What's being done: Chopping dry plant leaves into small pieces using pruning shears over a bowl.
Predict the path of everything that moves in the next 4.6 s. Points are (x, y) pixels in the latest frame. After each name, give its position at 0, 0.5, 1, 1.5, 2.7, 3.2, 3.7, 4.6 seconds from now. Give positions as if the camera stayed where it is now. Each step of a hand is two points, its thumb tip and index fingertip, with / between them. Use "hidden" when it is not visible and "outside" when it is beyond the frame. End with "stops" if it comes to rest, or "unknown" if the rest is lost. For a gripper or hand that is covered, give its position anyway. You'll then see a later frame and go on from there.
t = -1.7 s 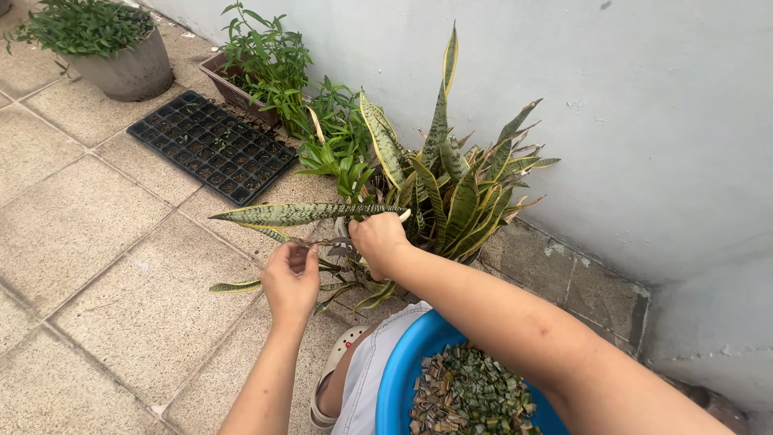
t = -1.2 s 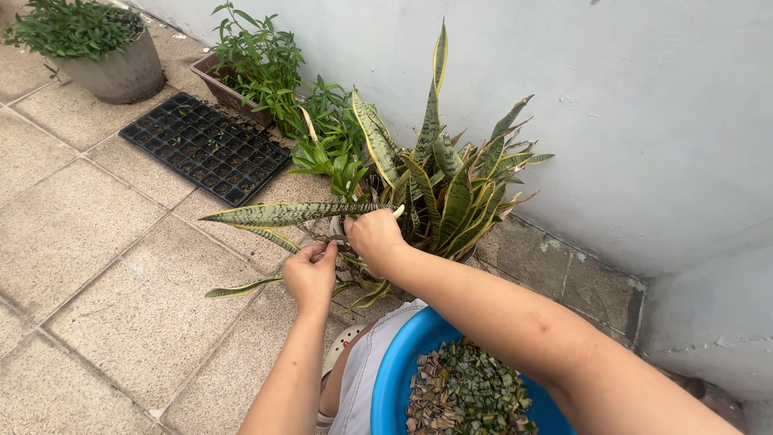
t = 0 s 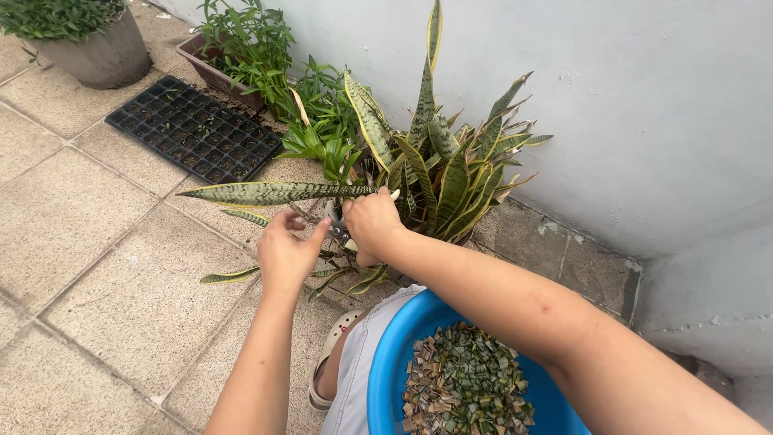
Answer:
cream-handled pruning shears: (355, 227) (360, 230) (375, 245) outside outside outside outside outside
long dry tan leaf: (307, 217) (303, 220) (265, 266) (408, 382) (408, 398) (426, 407) (433, 421) (441, 420)
left hand: (324, 221)/(298, 217) (319, 219)/(315, 221) (286, 258)/(290, 251) (429, 377)/(425, 381) (443, 386)/(438, 392) (466, 400)/(457, 400) (474, 409)/(467, 409) (487, 412)/(480, 409)
right hand: (369, 255)/(362, 213) (370, 257)/(366, 219) (392, 262)/(387, 218) outside outside outside outside outside

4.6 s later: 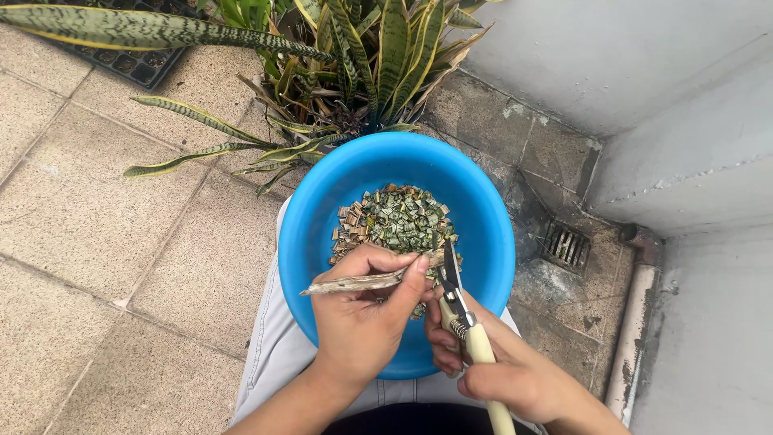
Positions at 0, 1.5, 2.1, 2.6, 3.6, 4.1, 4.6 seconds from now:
long dry tan leaf: (374, 279) (372, 265) (365, 259) (385, 270) (383, 268) (365, 254) (384, 265)
left hand: (421, 268)/(415, 266) (391, 267)/(391, 263) (379, 257)/(379, 253) (409, 269)/(407, 263) (410, 267)/(413, 261) (374, 247)/(372, 246) (400, 259)/(399, 262)
right hand: (471, 393)/(421, 313) (472, 375)/(456, 331) (487, 395)/(432, 331) (461, 376)/(444, 323) (461, 378)/(446, 328) (463, 399)/(424, 336) (452, 377)/(408, 298)

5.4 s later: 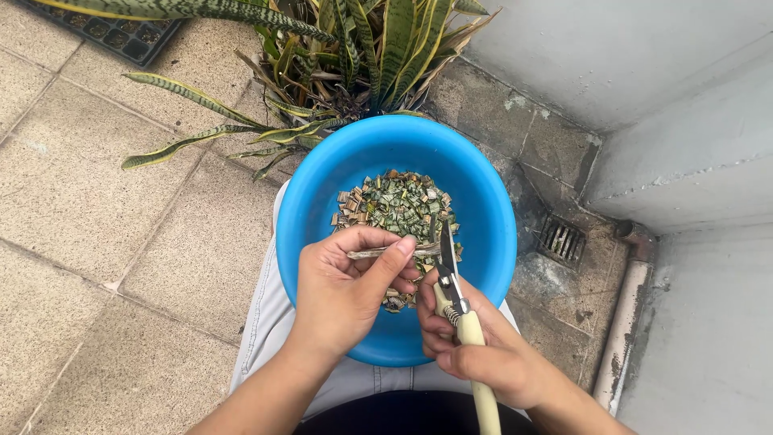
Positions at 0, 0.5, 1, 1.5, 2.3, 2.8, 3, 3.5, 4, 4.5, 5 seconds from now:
long dry tan leaf: (391, 250) (384, 233) (397, 252) (404, 240) (409, 232) (433, 247) (439, 252) (426, 243) (434, 256) (435, 254) (429, 239)
left hand: (406, 247)/(409, 246) (382, 236)/(385, 224) (411, 250)/(415, 246) (401, 245)/(395, 240) (395, 246)/(398, 223) (419, 268)/(419, 248) (420, 275)/(426, 253) (399, 260)/(410, 241) (412, 270)/(421, 254) (415, 266)/(426, 250) (403, 248)/(411, 235)
right hand: (449, 368)/(431, 310) (462, 372)/(434, 311) (456, 362)/(446, 314) (462, 383)/(427, 322) (466, 379)/(430, 315) (463, 354)/(434, 304) (472, 357)/(440, 305) (466, 378)/(445, 322) (458, 370)/(450, 321) (461, 371)/(444, 318) (467, 380)/(433, 317)

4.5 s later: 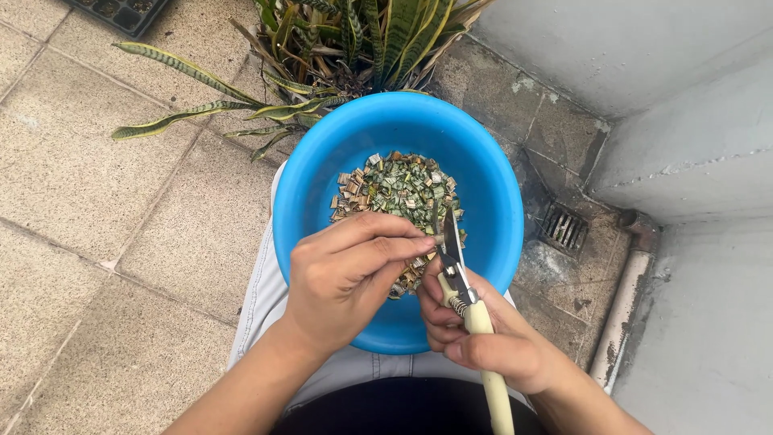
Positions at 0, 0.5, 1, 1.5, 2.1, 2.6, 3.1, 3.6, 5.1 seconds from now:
cream-handled pruning shears: (469, 302) (467, 307) (462, 308) (527, 267) (542, 200) (565, 153) (556, 156) (542, 132) (365, 89)
long dry tan leaf: (436, 239) (430, 224) (429, 244) hidden hidden hidden hidden hidden hidden
thin dry leaf strip: hidden hidden hidden hidden hidden hidden (323, 110) (334, 99) (315, 95)
left hand: (414, 252)/(427, 236) (402, 234)/(411, 220) (410, 250)/(379, 260) (359, 211)/(366, 187) (260, 102)/(253, 112) (274, 165)/(279, 150) (328, 115)/(313, 107) (349, 107)/(334, 92) (314, 86)/(313, 91)
right hand: (461, 359)/(443, 304) (466, 367)/(432, 303) (452, 358)/(443, 311) (539, 306)/(466, 255) (566, 273)/(476, 163) (548, 219)/(522, 103) (528, 211)/(518, 113) (535, 175)/(496, 104) (378, 112)/(364, 75)

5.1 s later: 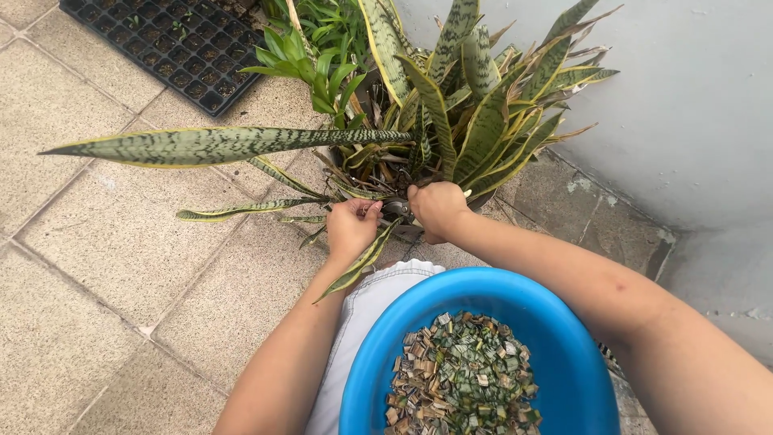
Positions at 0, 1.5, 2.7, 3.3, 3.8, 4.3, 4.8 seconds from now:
cream-handled pruning shears: (425, 208) outside outside outside outside outside outside
thin dry leaf strip: (379, 210) (537, 433) outside outside outside outside outside
left hand: (380, 203)/(378, 206) outside outside outside outside outside outside
right hand: (435, 230)/(425, 196) outside outside outside outside outside outside

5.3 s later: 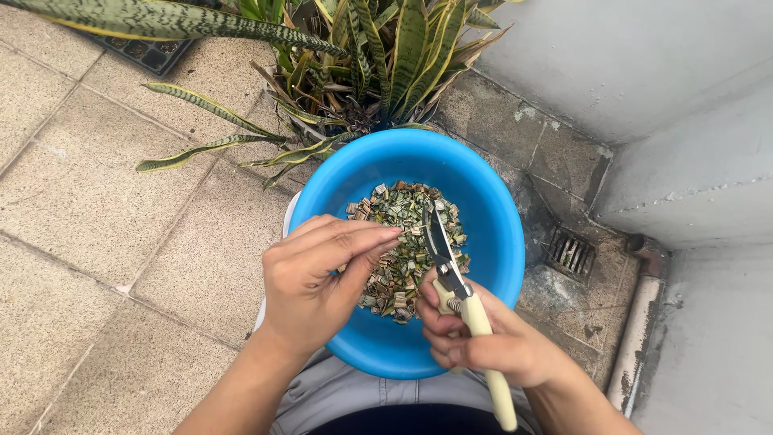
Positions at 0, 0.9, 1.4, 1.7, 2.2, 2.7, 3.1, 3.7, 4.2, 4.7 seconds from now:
cream-handled pruning shears: (463, 295) (456, 296) (469, 300) (462, 304) (464, 297) (463, 303) (462, 304) (476, 314) (477, 323) (473, 319)
thin dry leaf strip: (409, 231) (412, 237) (362, 222) (382, 226) (416, 242) (402, 229) (411, 229) (420, 241) (436, 248) hidden
left hand: (383, 247)/(393, 231) (398, 254)/(402, 236) (366, 230)/(354, 249) (372, 230)/(372, 234) (406, 257)/(405, 249) (390, 240)/(389, 233) (397, 238)/(402, 234) (409, 255)/(411, 239) (412, 256)/(426, 242) (413, 253)/(383, 247)
right hand: (459, 359)/(437, 308) (449, 356)/(434, 303) (483, 367)/(437, 305) (480, 373)/(421, 306) (465, 356)/(436, 304) (472, 367)/(437, 310) (476, 369)/(434, 312) (475, 375)/(452, 322) (495, 388)/(451, 328) (465, 374)/(451, 324)

